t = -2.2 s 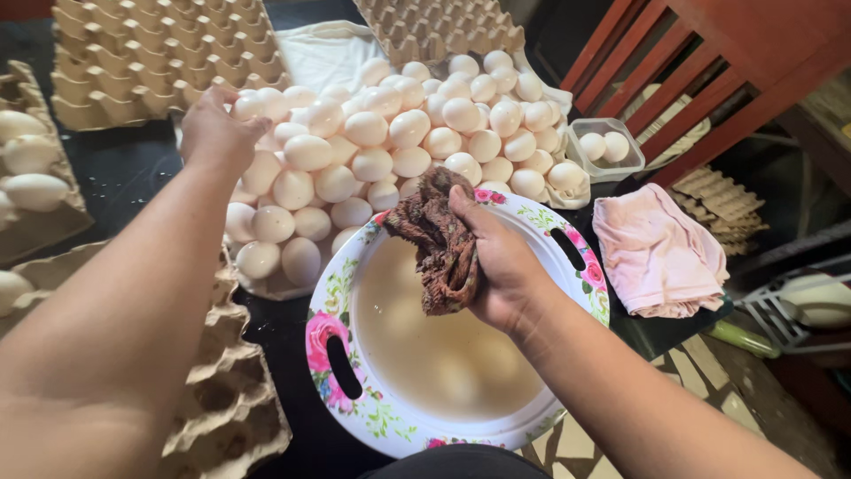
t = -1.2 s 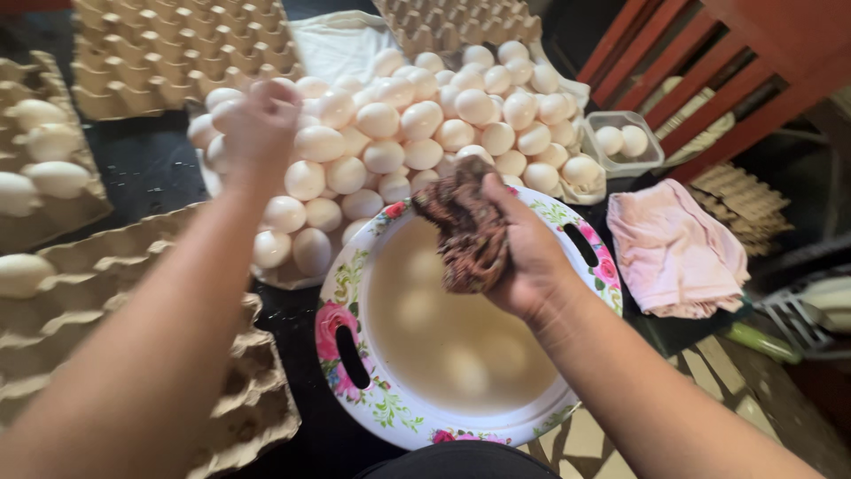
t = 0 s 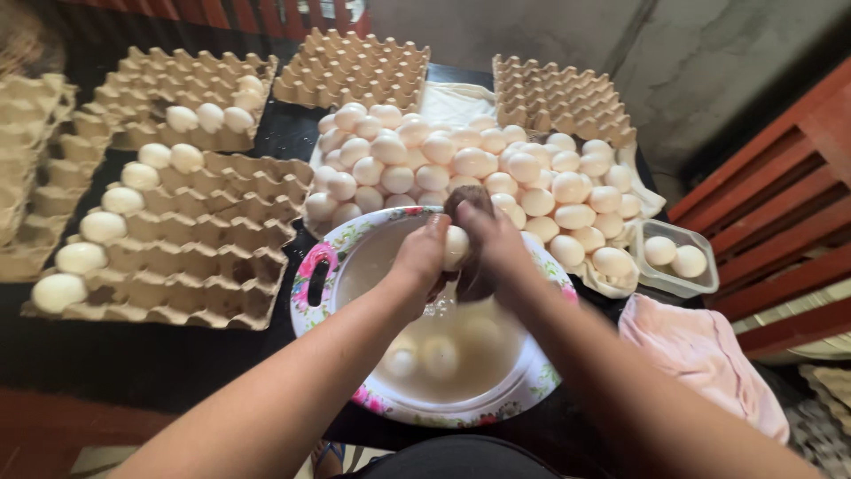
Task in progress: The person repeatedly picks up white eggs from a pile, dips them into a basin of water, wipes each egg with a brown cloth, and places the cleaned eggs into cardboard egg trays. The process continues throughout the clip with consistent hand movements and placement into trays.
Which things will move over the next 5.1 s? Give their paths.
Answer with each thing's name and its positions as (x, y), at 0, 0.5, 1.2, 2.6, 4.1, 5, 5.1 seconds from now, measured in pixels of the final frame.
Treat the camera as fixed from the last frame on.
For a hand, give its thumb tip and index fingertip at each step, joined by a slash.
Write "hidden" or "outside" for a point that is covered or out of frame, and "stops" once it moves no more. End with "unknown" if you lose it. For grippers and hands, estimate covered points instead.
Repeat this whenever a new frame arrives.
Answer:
brown cloth: (471, 233) (435, 227) (444, 231) (478, 240) (470, 241) (624, 271) (628, 271)
white egg: (455, 246) (444, 234) (428, 218) hidden (447, 215) (487, 133) (487, 133)
left hand: (439, 215)/(455, 239) (421, 213)/(446, 230) (423, 199)/(441, 231) (450, 214)/(466, 242) (441, 245)/(448, 169) (495, 151)/(491, 117) (493, 151)/(487, 117)
right hand: (457, 209)/(449, 211) (436, 205)/(447, 195) (462, 204)/(455, 204) (470, 217)/(466, 205) (486, 197)/(459, 201) (650, 223)/(602, 234) (656, 227)/(607, 237)

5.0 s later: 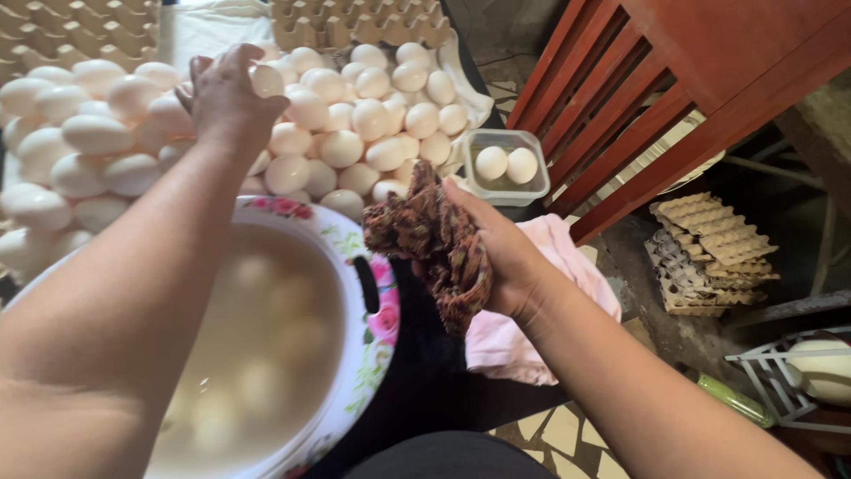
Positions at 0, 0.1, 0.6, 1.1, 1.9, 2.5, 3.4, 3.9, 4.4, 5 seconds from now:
brown cloth: (436, 243) (441, 242) (445, 237) (377, 245) (250, 294) (173, 263) (214, 204) (151, 276) (134, 281) (227, 259)
white egg: hidden hidden hidden hidden hidden (170, 258) (141, 236) (150, 241) (160, 246) (204, 240)
left hand: (285, 105)/(262, 58) (285, 104)/(260, 59) (282, 100)/(265, 61) (257, 299)/(271, 253) (183, 405)/(211, 360) (143, 209)/(190, 226) (105, 206)/(159, 218) (141, 227)/(180, 251) (113, 207)/(175, 252) (159, 201)/(212, 242)
right hand: (450, 178)/(404, 202) (459, 180)/(412, 204) (459, 178)/(418, 202) (387, 185)/(342, 209) (266, 254)/(238, 249) (142, 240)/(155, 199) (173, 157)/(179, 155) (107, 240)/(124, 204) (57, 240)/(96, 196) (178, 211)/(191, 190)

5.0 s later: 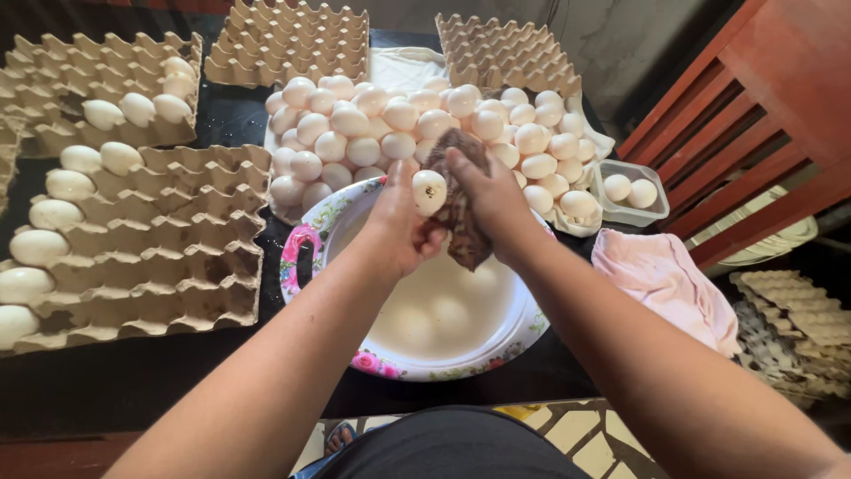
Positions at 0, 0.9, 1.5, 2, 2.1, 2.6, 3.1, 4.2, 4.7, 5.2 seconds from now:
brown cloth: (461, 200) (441, 180) (409, 170) (414, 175) (403, 175) (452, 178) (475, 183) (425, 166) (430, 186) (552, 223)
white egg: (428, 192) (416, 174) (398, 177) (383, 181) (379, 183) (415, 185) (438, 182) (394, 184) (456, 165) (510, 148)
left hand: (406, 160)/(436, 193) (399, 147)/(423, 173) (375, 144)/(401, 170) (366, 150)/(392, 176) (367, 152)/(393, 174) (400, 152)/(429, 179) (429, 163)/(448, 187) (374, 164)/(405, 178) (416, 189)/(432, 203) (520, 155)/(508, 139)
right hand: (453, 157)/(445, 150) (425, 165)/(425, 129) (394, 170)/(400, 124) (383, 176)/(387, 136) (384, 179)/(400, 132) (433, 173)/(426, 142) (452, 167)/(446, 142) (435, 123)/(420, 123) (441, 168)/(439, 162) (581, 185)/(547, 183)

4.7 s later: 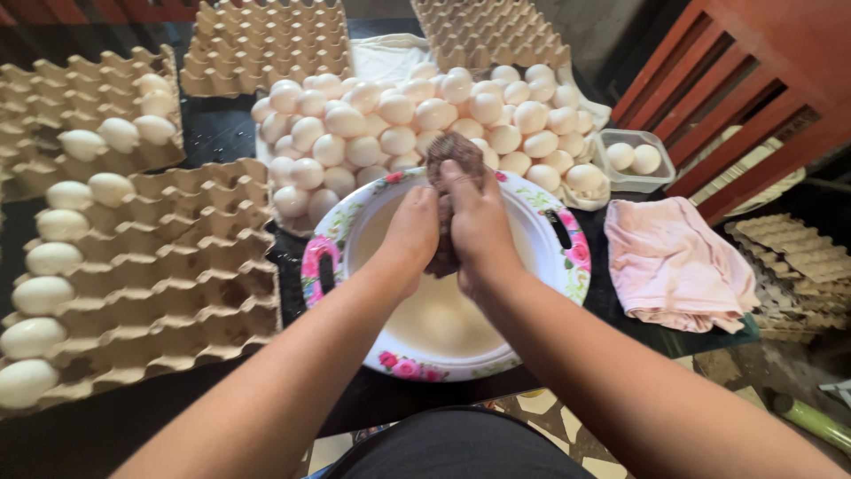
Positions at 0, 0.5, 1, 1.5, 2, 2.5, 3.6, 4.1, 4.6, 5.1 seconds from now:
brown cloth: (449, 186) (572, 210) (610, 197) (617, 195) (594, 186) (537, 205) (444, 204) (457, 187) (492, 176) (472, 172)
white egg: (469, 160) (522, 137) (515, 97) (511, 99) hidden hidden hidden hidden hidden hidden
white egg: hidden hidden hidden hidden hidden hidden (409, 233) (430, 211) (451, 189) (440, 189)
left hand: (434, 191)/(450, 202) (533, 144)/(518, 128) (521, 107)/(511, 84) (513, 118)/(506, 97) (505, 174)/(503, 171) (486, 276)/(482, 245) (407, 191)/(419, 219) (430, 183)/(439, 191) (446, 166)/(452, 181) (460, 200)/(438, 152)
right hand: (460, 167)/(454, 160) (599, 169)/(564, 170) (634, 155)/(598, 160) (640, 155)/(607, 159) (615, 145)/(581, 153) (564, 157)/(526, 163) (427, 158)/(413, 151) (453, 154)/(433, 151) (504, 135)/(461, 156) (464, 160)/(458, 137)

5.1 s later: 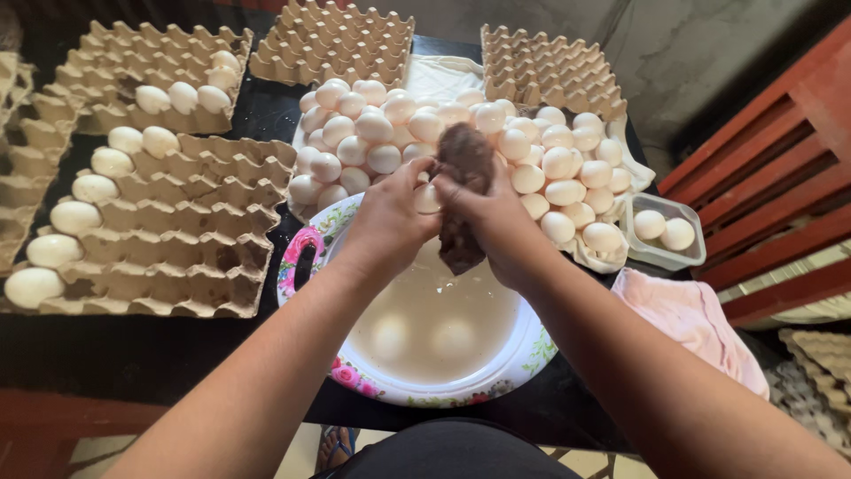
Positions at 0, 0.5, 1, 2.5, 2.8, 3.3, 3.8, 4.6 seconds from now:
brown cloth: (463, 186) (419, 195) (413, 199) (570, 292) (613, 293) (620, 276) (615, 269) (474, 241)
white egg: (428, 197) (386, 196) (381, 194) (573, 141) (590, 124) (578, 139) hidden hidden
left hand: (445, 211)/(434, 160) (413, 208)/(386, 138) (394, 217)/(375, 130) (576, 163)/(573, 129) (587, 136)/(595, 111) (575, 149)/(582, 129) (599, 117)/(594, 102) (436, 294)/(447, 265)
right hand: (454, 172)/(458, 150) (405, 177)/(400, 173) (399, 178)/(419, 147) (597, 239)/(539, 251) (639, 245)/(584, 260) (650, 238)/(595, 251) (643, 227)/(590, 236) (510, 195)/(463, 200)

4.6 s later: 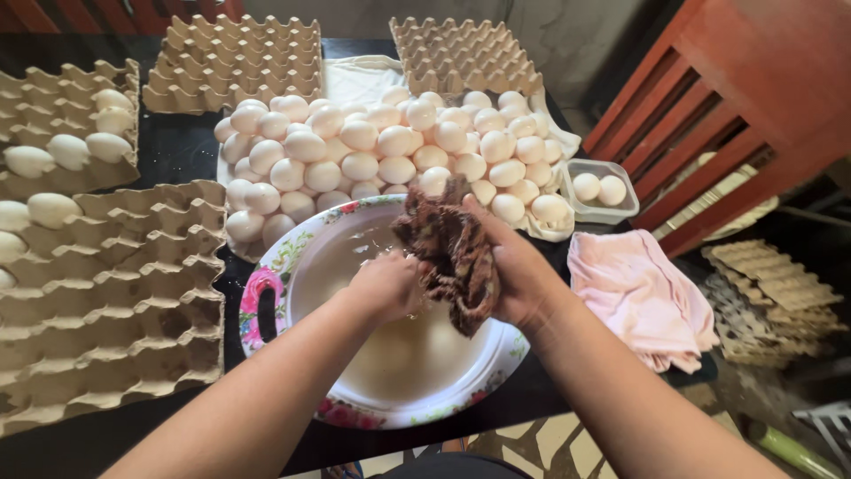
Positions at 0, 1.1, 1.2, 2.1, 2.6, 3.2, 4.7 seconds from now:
brown cloth: (449, 249) (446, 196) (418, 205) (431, 213) (406, 222) (452, 208) (603, 226)
white egg: hidden (396, 204) hidden hidden hidden (385, 214) (548, 118)
left hand: (419, 304)/(423, 271) (382, 175)/(400, 208) (398, 170)/(413, 204) (390, 192)/(415, 214) (365, 183)/(395, 207) (365, 180)/(402, 204) (547, 133)/(542, 107)
right hand: (477, 197)/(430, 209) (469, 154)/(455, 160) (450, 157)/(435, 156) (415, 186)/(411, 182) (410, 185)/(408, 171) (447, 164)/(426, 173) (609, 187)/(577, 191)

